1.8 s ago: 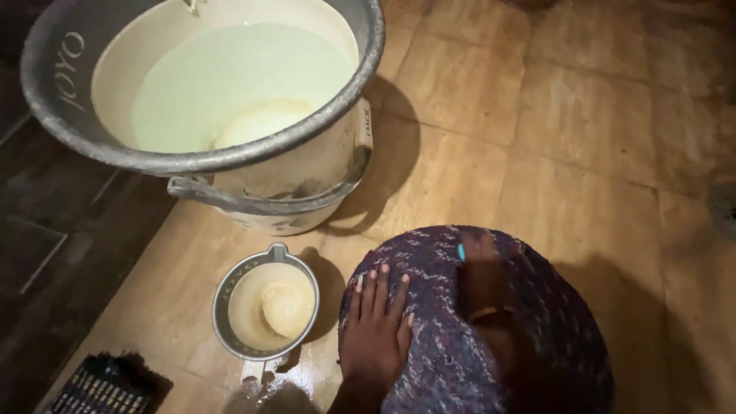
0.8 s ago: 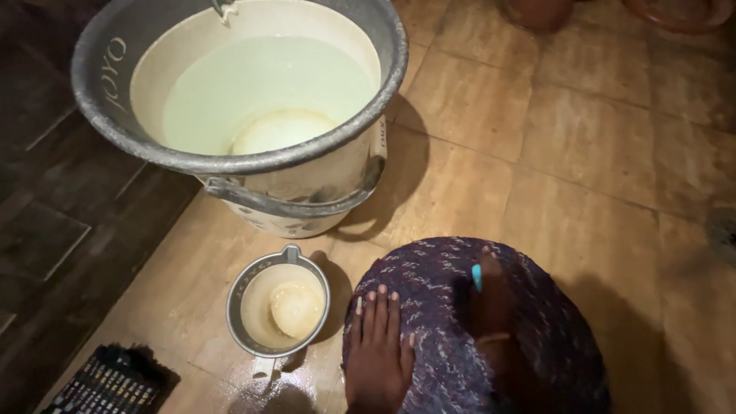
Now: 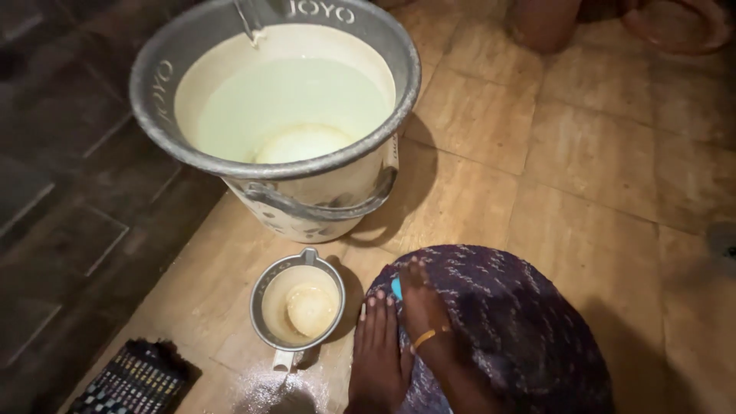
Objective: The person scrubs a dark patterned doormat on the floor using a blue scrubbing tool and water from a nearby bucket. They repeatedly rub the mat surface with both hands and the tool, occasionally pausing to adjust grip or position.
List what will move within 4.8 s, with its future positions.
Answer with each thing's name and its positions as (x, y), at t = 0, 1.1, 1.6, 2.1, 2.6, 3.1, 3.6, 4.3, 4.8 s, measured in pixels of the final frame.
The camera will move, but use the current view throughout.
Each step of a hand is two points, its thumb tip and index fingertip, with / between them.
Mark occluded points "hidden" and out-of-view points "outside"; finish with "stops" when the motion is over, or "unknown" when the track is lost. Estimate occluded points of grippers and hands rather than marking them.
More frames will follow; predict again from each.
blue oval soap bar: (398, 289) (378, 312) (375, 371) (384, 329) (379, 405) (385, 379) outside (484, 394) outside
left hand: (408, 343)/(385, 302) (363, 341)/(357, 311) (365, 345)/(364, 315) (368, 303)/(372, 280) (376, 325)/(377, 292) (381, 339)/(382, 303) (406, 369)/(396, 329) (443, 357)/(423, 315) (445, 364)/(424, 319)
right hand: (417, 298)/(407, 265) (396, 323)/(379, 286) (390, 371)/(376, 332) (397, 340)/(385, 302) (392, 406)/(379, 371) (392, 388)/(383, 349) outside/(430, 391) (485, 395)/(486, 365) outside/(528, 387)

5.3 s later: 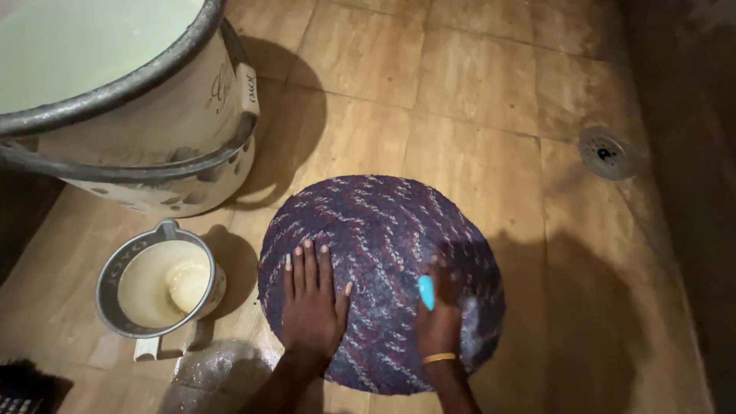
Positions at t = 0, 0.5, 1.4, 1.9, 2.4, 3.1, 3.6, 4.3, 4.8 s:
blue oval soap bar: (427, 291) (398, 322) (446, 287) (402, 330) (468, 304) (396, 298) (435, 325) (476, 269) (400, 276)
left hand: (346, 285)/(319, 247) (352, 309)/(339, 268) (334, 260)/(304, 228) (352, 315)/(332, 275) (341, 281)/(308, 248) (379, 296)/(364, 258) (363, 320)/(348, 281) (335, 239)/(295, 215) (382, 275)/(370, 237)
right hand: (424, 294)/(432, 261) (401, 326)/(399, 291) (443, 293)/(456, 258) (403, 334)/(404, 300) (467, 304)/(478, 276) (395, 305)/(397, 271) (433, 327)/(442, 290) (469, 268)/(480, 245) (396, 281)/(402, 249)

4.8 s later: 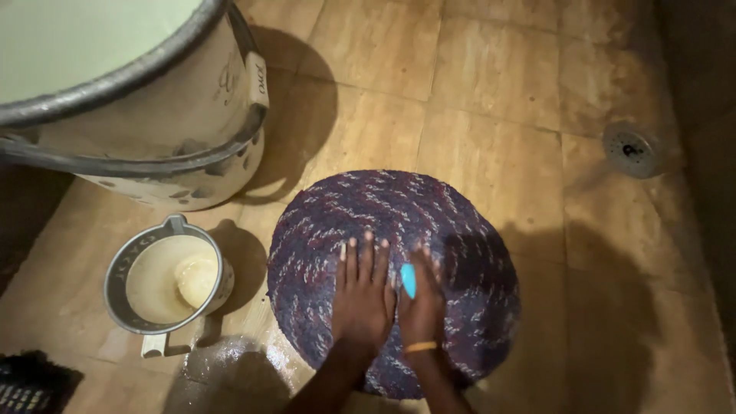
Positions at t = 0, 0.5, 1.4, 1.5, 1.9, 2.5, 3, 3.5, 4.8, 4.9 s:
blue oval soap bar: (409, 281) (401, 329) (485, 271) (481, 266) (426, 278) (420, 329) (486, 275) (446, 242) (449, 296) (461, 282)
left hand: (391, 280)/(379, 240) (388, 334)/(387, 293) (342, 234)/(306, 202) (349, 230)/(313, 198) (365, 251)/(341, 215) (350, 318)/(337, 277) (350, 263)/(329, 224) (369, 232)/(345, 198) (357, 305)/(346, 267) (355, 297)/(340, 258)
right hand: (405, 286)/(412, 253) (400, 335)/(402, 298) (480, 275)/(486, 248) (475, 265)/(478, 241) (424, 271)/(428, 245) (416, 325)/(421, 297) (480, 275)/(489, 247) (440, 240)/(445, 220) (443, 297)/(456, 264) (454, 285)/(467, 254)

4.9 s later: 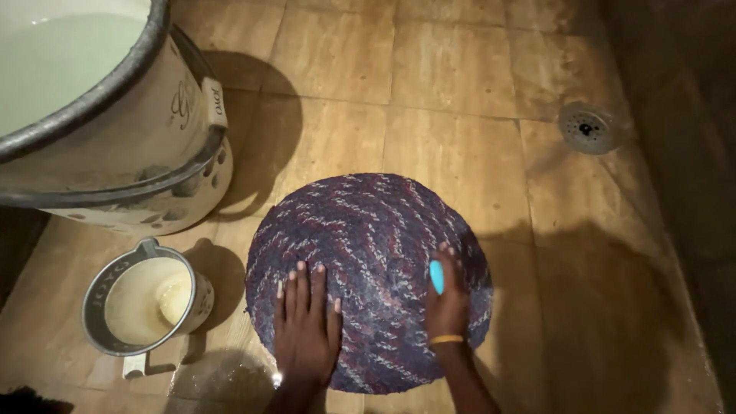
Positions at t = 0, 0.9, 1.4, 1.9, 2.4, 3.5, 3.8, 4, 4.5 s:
blue oval soap bar: (437, 276) (376, 276) (366, 324) (407, 332) (444, 295) (382, 271) (384, 296) (398, 311) (448, 280)
left hand: (334, 302)/(316, 266) (358, 266)/(343, 232) (350, 319)/(343, 282) (347, 328)/(334, 291) (312, 273)/(279, 241) (344, 261)/(328, 228) (340, 281)/(326, 244) (343, 288)/(328, 252) (323, 280)/(280, 255)
right hand: (432, 280)/(440, 249) (375, 280)/(374, 250) (366, 324)/(362, 294) (401, 327)/(402, 300) (444, 293)/(447, 261) (380, 271)/(377, 245) (382, 293)/(380, 269) (399, 303)/(397, 282) (449, 279)/(455, 249)

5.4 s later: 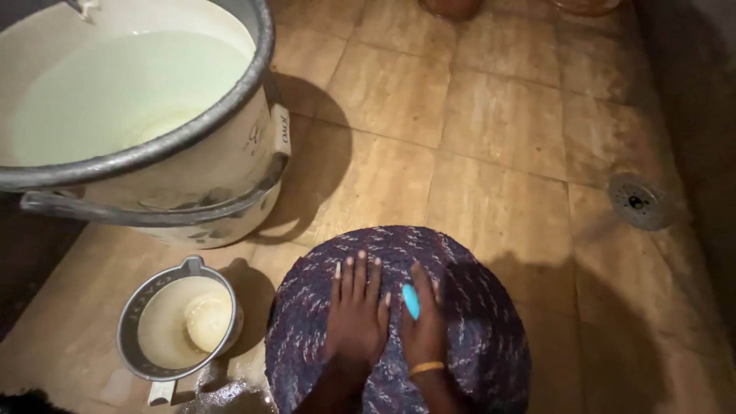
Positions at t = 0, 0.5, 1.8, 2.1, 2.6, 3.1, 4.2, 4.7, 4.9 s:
blue oval soap bar: (411, 301) (417, 340) (403, 356) (403, 356) (403, 356) (403, 356) (395, 342) (391, 340) (386, 343)
left hand: (386, 296)/(373, 259) (371, 362)/(363, 318) (360, 372)/(353, 329) (358, 355)/(349, 313) (368, 304)/(354, 266) (381, 307)/(375, 270) (370, 350)/(379, 331) (368, 346)/(383, 334) (366, 352)/(383, 343)
right hand: (404, 302)/(417, 265) (411, 330)/(416, 303) (425, 357)/(429, 329) (455, 349)/(475, 319) (437, 309)/(466, 279) (425, 309)/(433, 280) (405, 355)/(403, 329) (408, 340)/(404, 323) (405, 341)/(401, 324)

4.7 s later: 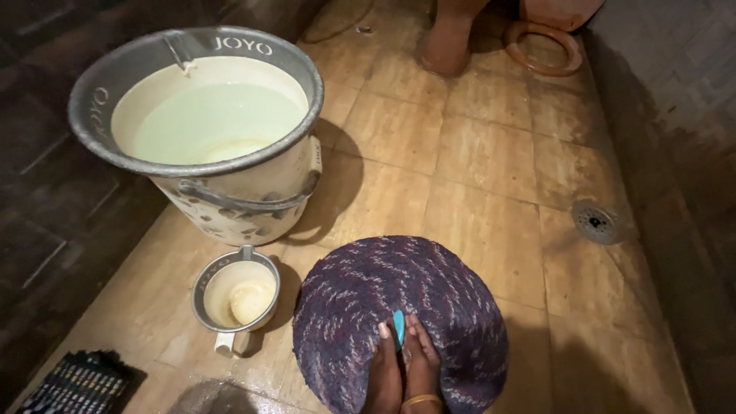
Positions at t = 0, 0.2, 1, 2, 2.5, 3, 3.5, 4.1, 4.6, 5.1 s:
blue oval soap bar: (399, 328) (395, 330) (366, 332) (364, 334) (348, 358) (308, 371) (264, 392) (251, 398) (244, 382) (245, 375)
left hand: (381, 326)/(393, 323) (380, 330)/(392, 331) (366, 332)/(373, 322) (298, 331)/(349, 318) (279, 363)/(333, 344) (244, 382)/(293, 356) (206, 407)/(252, 378) outside/(239, 386) outside/(241, 386) outside/(247, 390)
right hand: (413, 328)/(409, 317) (410, 329)/(407, 318) (396, 327)/(379, 324) (382, 336)/(374, 324) (364, 362)/(359, 344) (330, 369)/(319, 355) (286, 380)/(276, 372) (266, 379)/(257, 376) (271, 375)/(260, 377) (283, 365)/(267, 372)

